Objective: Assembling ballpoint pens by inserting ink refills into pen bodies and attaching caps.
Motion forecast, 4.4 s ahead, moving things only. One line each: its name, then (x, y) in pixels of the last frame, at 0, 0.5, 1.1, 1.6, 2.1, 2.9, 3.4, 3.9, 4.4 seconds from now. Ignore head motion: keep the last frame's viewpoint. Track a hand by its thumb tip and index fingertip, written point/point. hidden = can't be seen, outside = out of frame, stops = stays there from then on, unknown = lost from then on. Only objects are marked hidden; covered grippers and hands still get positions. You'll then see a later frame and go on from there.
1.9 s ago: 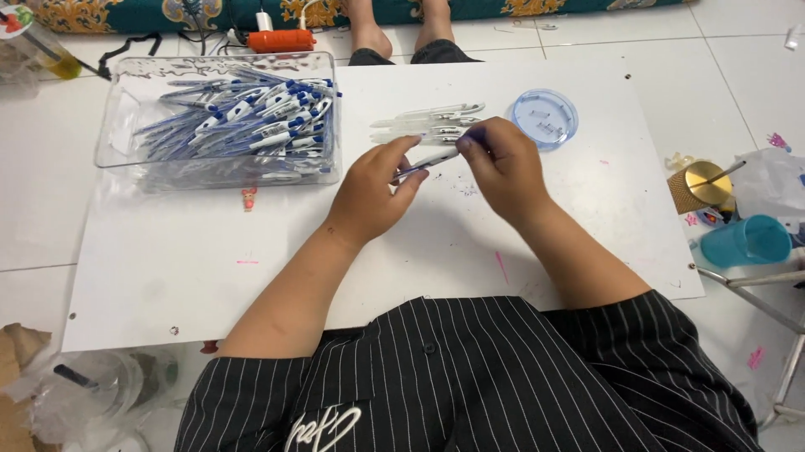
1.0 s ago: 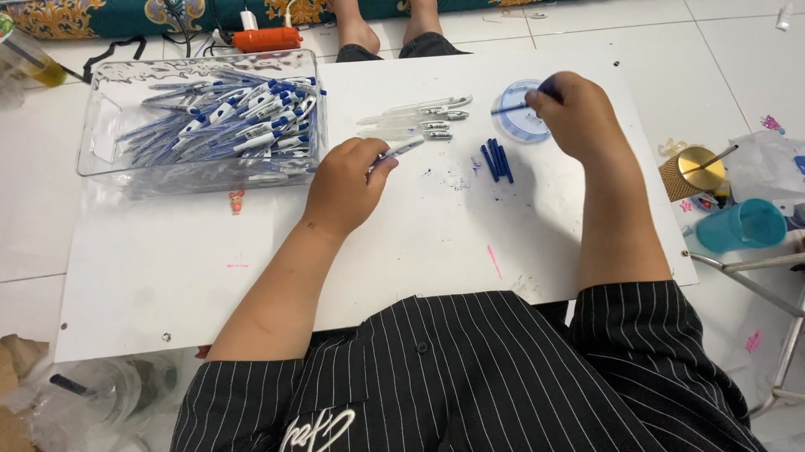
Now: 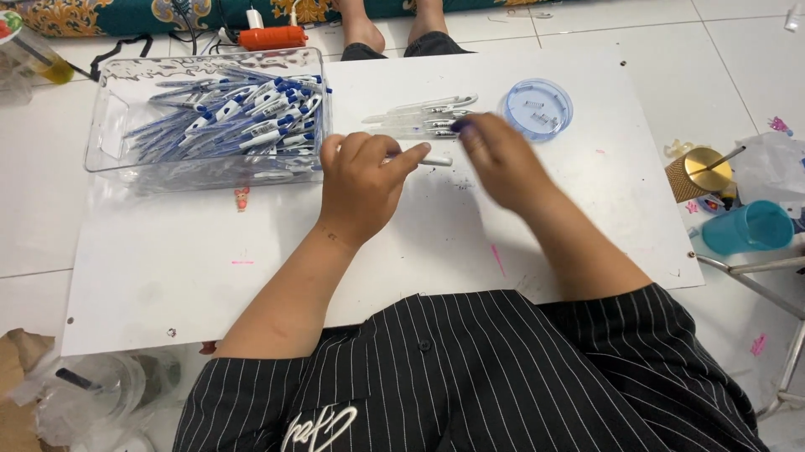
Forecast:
clear pen barrel with white clip: (413, 159) (393, 152) (382, 142) (361, 124) (388, 138) (425, 155) (413, 166) stops
thin blue ink refill: hidden hidden (429, 147) (442, 141) (416, 173) stops
clear pen barrel with white clip: hidden hidden hidden hidden hidden hidden hidden (262, 109) (328, 102)
left hand: (407, 160)/(421, 149) (384, 151)/(407, 150) (369, 141)/(385, 140) (353, 124)/(362, 119) (377, 145)/(388, 136) (404, 169)/(430, 143) (402, 153)/(420, 137) (269, 114)/(254, 102) (326, 98)/(323, 98)
right hand: (468, 127)/(456, 127) (444, 165)/(434, 150) (453, 152)/(441, 144) (489, 129)/(478, 119) (447, 162)/(443, 139) (553, 97)/(551, 91) (546, 111)/(548, 99) (550, 102)/(555, 98) (513, 89)/(513, 74)

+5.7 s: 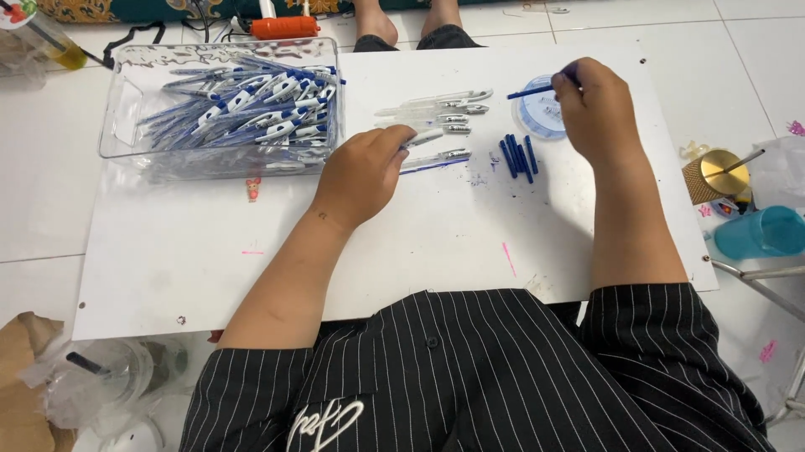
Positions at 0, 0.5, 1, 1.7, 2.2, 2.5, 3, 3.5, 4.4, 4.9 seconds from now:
clear pen barrel with white clip: (407, 142) (412, 153) (423, 161) (403, 143) (393, 127) (408, 142) (404, 130) (435, 159) (428, 195) (428, 195)
short blue pen plunger: (531, 92) (500, 130) (488, 154) (490, 158) stops
thin blue ink refill: hidden hidden hidden (458, 151) (457, 146) (446, 157) (442, 163) (434, 177) stops
left hand: (399, 154)/(408, 134) (403, 158)/(416, 139) (408, 160)/(429, 155) (389, 142)/(408, 136) (379, 132)/(395, 121) (401, 145)/(408, 136) (392, 133)/(401, 126) (432, 163)/(439, 142) (314, 93)/(301, 71) (277, 99)/(273, 91)
right hand: (561, 78)/(557, 82) (522, 128)/(523, 120) (476, 174)/(476, 148) (494, 163)/(485, 150) (514, 164)/(506, 145) (492, 168)/(483, 153) (495, 168)/(487, 152) (449, 174)/(437, 157) (556, 98)/(563, 99) (554, 101)/(558, 97)

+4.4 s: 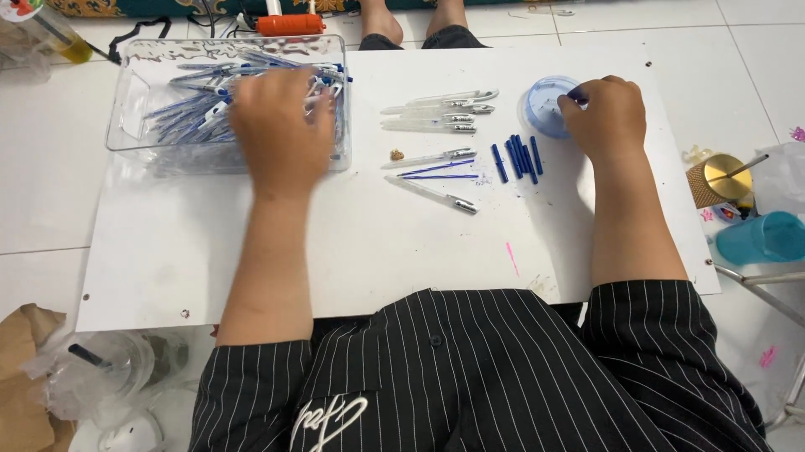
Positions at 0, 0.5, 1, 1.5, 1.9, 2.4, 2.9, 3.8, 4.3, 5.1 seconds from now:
clear pen barrel with white clip: hidden (285, 91) (430, 143) (434, 153) (418, 147) (408, 141) (407, 152) (426, 159) (420, 164) (441, 166)
short blue pen plunger: hidden hidden (470, 134) (475, 147) (491, 126) (526, 108) (521, 111) hidden hidden hidden
thin blue ink refill: hidden hidden hidden hidden hidden (468, 121) (455, 141) (446, 155) (449, 170) (455, 175)
left hand: (326, 90)/(314, 68) (289, 95)/(285, 87) (433, 148)/(431, 132) (421, 158)/(439, 145) (410, 150)/(425, 136) (413, 156)/(419, 122) (415, 156)/(431, 140) (421, 160)/(435, 148) (418, 157)/(433, 139) (455, 171)/(449, 184)
right hand: (567, 101)/(574, 102) (565, 105)/(569, 101) (484, 136)/(478, 126) (481, 141)/(472, 142) (522, 112)/(517, 127) (561, 95)/(548, 97) (554, 95)/(543, 99) (490, 156)/(474, 147) (479, 172)/(475, 151) (469, 140)/(456, 184)

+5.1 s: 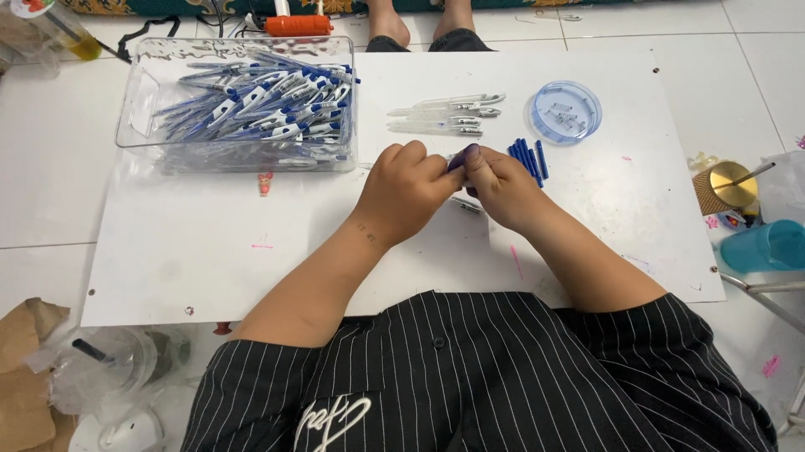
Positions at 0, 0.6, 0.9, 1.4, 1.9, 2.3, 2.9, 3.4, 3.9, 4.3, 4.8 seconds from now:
clear pen barrel with white clip: (440, 164) (431, 196) (431, 197) (446, 214) (438, 213) (435, 202) (419, 207) stops
clear pen barrel with white clip: hidden hidden hidden hidden hidden hidden hidden (298, 108) (400, 148) (407, 175) (439, 159)
short blue pen plunger: hidden hidden hidden hidden hidden hidden hidden hidden hidden (475, 169) (496, 150)
left hand: (454, 170)/(448, 183) (429, 200)/(432, 188) (432, 198)/(435, 185) (450, 217)/(458, 202) (462, 216)/(466, 187) (457, 209)/(454, 171) (429, 145)/(413, 124) (308, 111)/(308, 102) (426, 142)/(431, 147) (454, 179)/(460, 171) (427, 161)/(438, 153)
right hand: (469, 139)/(455, 183) (502, 290)/(491, 267) (492, 317)/(482, 289) (511, 274)/(498, 262) (546, 195)/(535, 179) (567, 98)/(566, 89) (585, 92)/(586, 89) (596, 95)/(597, 92) (478, 157)/(472, 137) (467, 171)/(464, 165) (506, 148)/(498, 150)

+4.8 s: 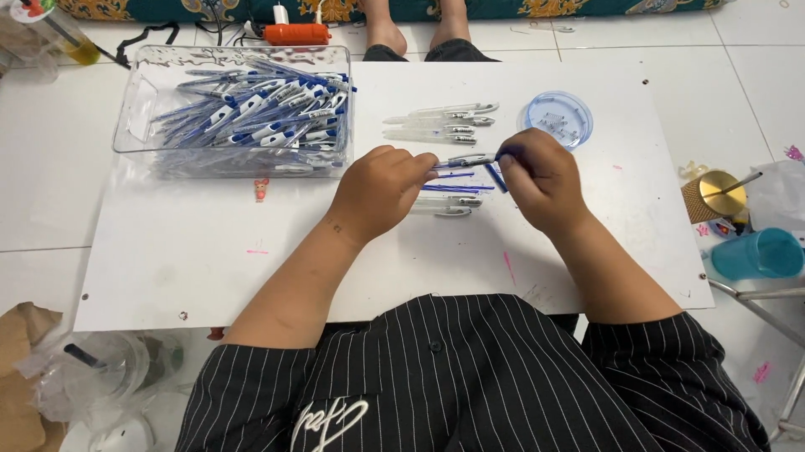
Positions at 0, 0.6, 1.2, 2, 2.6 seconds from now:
clear pen barrel with white clip: (440, 166) (414, 145) (421, 159) (412, 137) (418, 158)
short blue pen plunger: (496, 157) (538, 125) (495, 169) (496, 174) hidden
thin blue ink refill: hidden hidden hidden (473, 139) (450, 187)
left hand: (428, 168)/(439, 160) (407, 146)/(410, 138) (417, 164)/(424, 153) (391, 139)/(397, 130) (419, 157)/(424, 150)
right hand: (505, 155)/(498, 157) (566, 113)/(563, 125) (498, 179)/(496, 148) (513, 155)/(503, 138) (478, 171)/(473, 150)

